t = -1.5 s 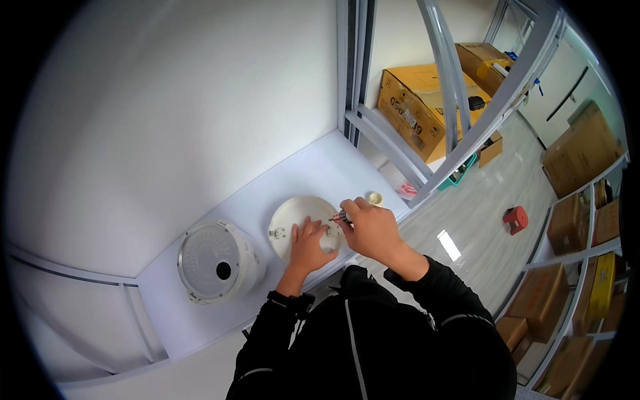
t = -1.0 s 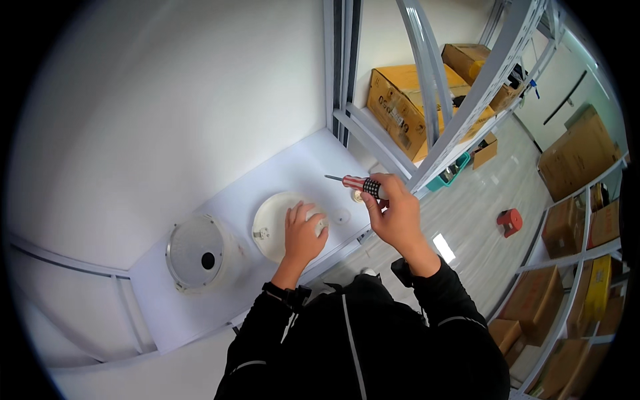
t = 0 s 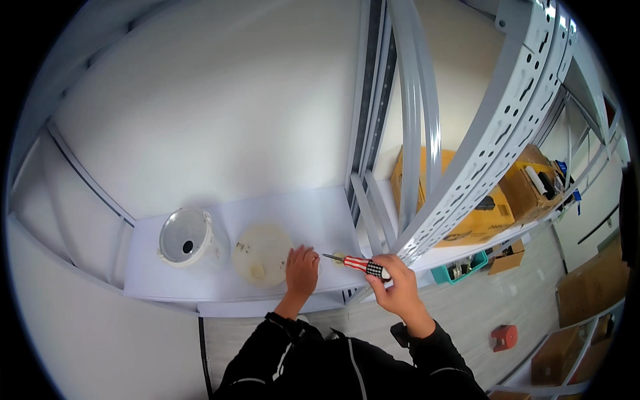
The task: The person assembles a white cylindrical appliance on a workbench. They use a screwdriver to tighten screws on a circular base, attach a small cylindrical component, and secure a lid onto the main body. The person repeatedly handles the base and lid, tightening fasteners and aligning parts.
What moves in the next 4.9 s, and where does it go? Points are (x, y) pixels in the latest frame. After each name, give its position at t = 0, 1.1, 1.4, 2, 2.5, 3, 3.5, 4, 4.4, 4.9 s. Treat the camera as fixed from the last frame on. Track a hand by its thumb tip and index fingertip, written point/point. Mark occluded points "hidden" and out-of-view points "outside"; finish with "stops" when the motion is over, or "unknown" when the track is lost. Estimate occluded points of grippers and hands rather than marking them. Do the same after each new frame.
screwdriver with stars-and-stripes handle: (359, 264) (370, 268) (373, 272) (367, 275) (365, 275) (314, 270) (291, 268) (287, 266) (291, 267) (289, 262)
left hand: (317, 260)/(315, 257) (314, 262)/(317, 256) (317, 266)/(320, 261) (310, 263)/(312, 260) (321, 279)/(320, 268) (272, 288)/(270, 269) (291, 287)/(291, 261) (293, 289)/(293, 263) stops
right hand: (368, 275)/(374, 260) (383, 275)/(393, 261) (386, 278)/(394, 264) (383, 287)/(386, 270) (380, 281)/(387, 265) (326, 278)/(333, 264) (296, 275)/(300, 262) (291, 273)/(295, 261) (287, 266)/(305, 259) (288, 263)/(300, 256)

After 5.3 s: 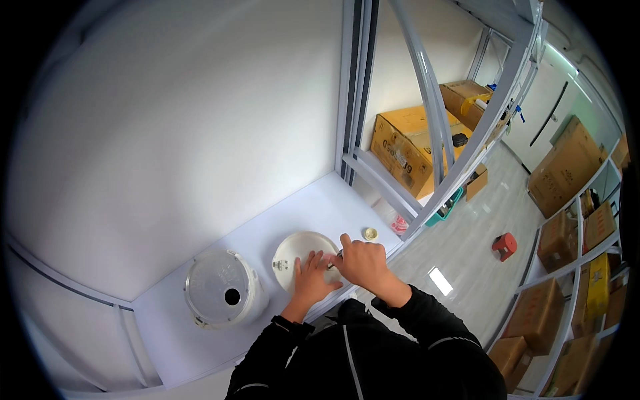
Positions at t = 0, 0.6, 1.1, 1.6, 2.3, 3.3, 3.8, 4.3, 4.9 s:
screwdriver with stars-and-stripes handle: (337, 258) (340, 258) (339, 260) (340, 259) (342, 260) (357, 229) (349, 236) (344, 248) (337, 261)
left hand: (340, 284)/(327, 261) (340, 285)/(328, 260) (340, 285)/(329, 261) (340, 285)/(328, 262) (340, 286)/(328, 262) (323, 284)/(329, 266) (317, 292)/(328, 278) (327, 294)/(319, 290) (321, 293)/(319, 287)
right hand: (338, 261)/(347, 248) (330, 259)/(343, 245) (336, 261)/(342, 246) (339, 261)/(347, 248) (340, 265)/(348, 253) (360, 238)/(364, 225) (352, 245)/(356, 233) (346, 262)/(351, 248) (337, 268)/(343, 258)

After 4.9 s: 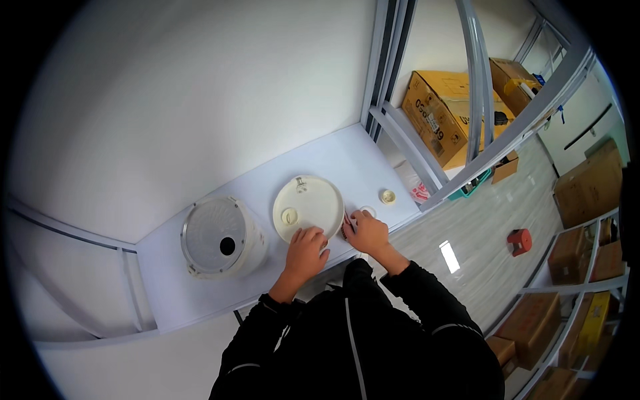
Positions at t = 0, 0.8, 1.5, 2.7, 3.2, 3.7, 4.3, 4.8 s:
screwdriver with stars-and-stripes handle: (348, 220) (366, 215) stops
thin white sealing ring: (367, 212) (361, 213) (354, 215) (297, 224) stops
left hand: (326, 251)/(324, 244) (338, 247)/(338, 237) (345, 228)/(336, 216) (292, 230)/(288, 226) (302, 233)/(292, 225) (297, 232)/(294, 228) (295, 232)/(294, 226) (310, 235)/(295, 222)
right hand: (347, 227)/(355, 217) (371, 214)/(377, 212) (360, 213)/(358, 210) (310, 229)/(303, 221) (308, 225)/(306, 219) (308, 222)/(309, 219) (306, 221)/(306, 220) (307, 225)/(302, 222)

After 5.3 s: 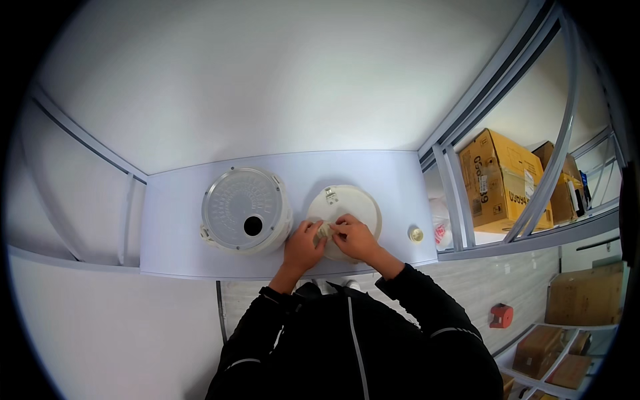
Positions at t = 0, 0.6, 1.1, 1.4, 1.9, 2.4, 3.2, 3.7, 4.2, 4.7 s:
round white appliance lid: (343, 221) (346, 220) (348, 218) (349, 215) (357, 212) (361, 215) (373, 221) (364, 248) (337, 304) (350, 336)
small cream cylindrical valve cap: (415, 234) (415, 234) (415, 234) (415, 234) (415, 234) (414, 233) (413, 231) (430, 274) (356, 335) (352, 369)
left hand: (324, 239)/(321, 222) (321, 231)/(308, 212) (321, 223)/(315, 217) (321, 223)/(312, 212) (329, 221)/(321, 207) (329, 221)/(320, 209) (342, 229)/(332, 216) (326, 252)/(320, 233) (300, 302)/(297, 282) (312, 336)/(308, 313)
right hand: (335, 236)/(330, 229) (337, 235)/(336, 231) (336, 234)/(336, 219) (332, 235)/(333, 216) (336, 241)/(334, 213) (408, 225)/(417, 207) (408, 238)/(414, 224) (412, 277)/(436, 261) (345, 338)/(360, 322) (338, 370)/(359, 354)

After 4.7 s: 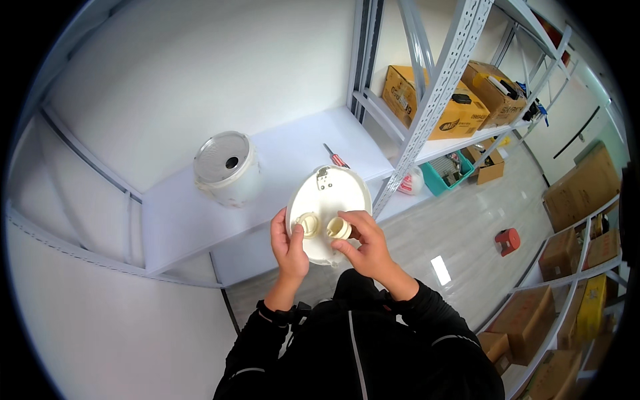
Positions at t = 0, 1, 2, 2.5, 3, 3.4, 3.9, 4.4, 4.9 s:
round white appliance lid: (329, 214) (392, 217) (445, 230) (437, 241) (433, 244) (428, 242) (389, 235) (355, 243) (269, 259)
small cream cylindrical valve cap: (339, 229) (403, 235) (449, 245) (439, 254) (434, 258) (430, 255) (373, 253) (339, 262) (257, 268)
left hand: (298, 224)/(288, 208) (361, 230)/(352, 211) (427, 240)/(417, 221) (414, 248)/(409, 229) (411, 256)/(406, 235) (411, 259)/(402, 238) (361, 256)/(346, 244) (316, 264)/(307, 247) (244, 264)/(240, 247)
right hand: (331, 245)/(339, 214) (394, 249)/(407, 225) (440, 258)/(447, 238) (433, 266)/(436, 246) (426, 269)/(431, 249) (420, 267)/(426, 247) (439, 246)/(449, 218) (396, 286)/(385, 244) (298, 282)/(279, 253)

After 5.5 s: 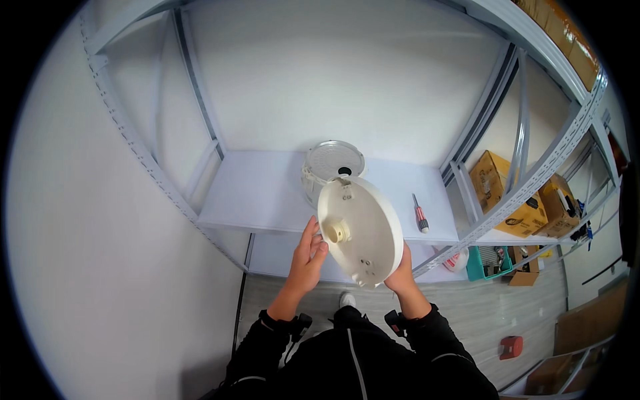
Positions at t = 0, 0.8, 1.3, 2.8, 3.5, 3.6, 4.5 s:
round white appliance lid: (360, 231) (354, 159) (357, 167) (332, 173) (329, 171) (325, 171) (313, 173)
white cylindrical appliance body: (332, 166) (332, 166) (332, 166) hidden (334, 186) (330, 186) hidden
left hand: (325, 243)/(314, 218) (334, 183)/(329, 174) (348, 173)/(334, 163) (309, 185)/(295, 178) (296, 180)/(284, 175) (289, 173)/(276, 170) (308, 191)/(273, 186)
right hand: (366, 258)/(373, 230) (382, 177)/(394, 153) (373, 167)/(375, 156) (352, 168)/(363, 158) (350, 168)/(352, 156) (350, 174)/(354, 168) (335, 187)/(335, 162)

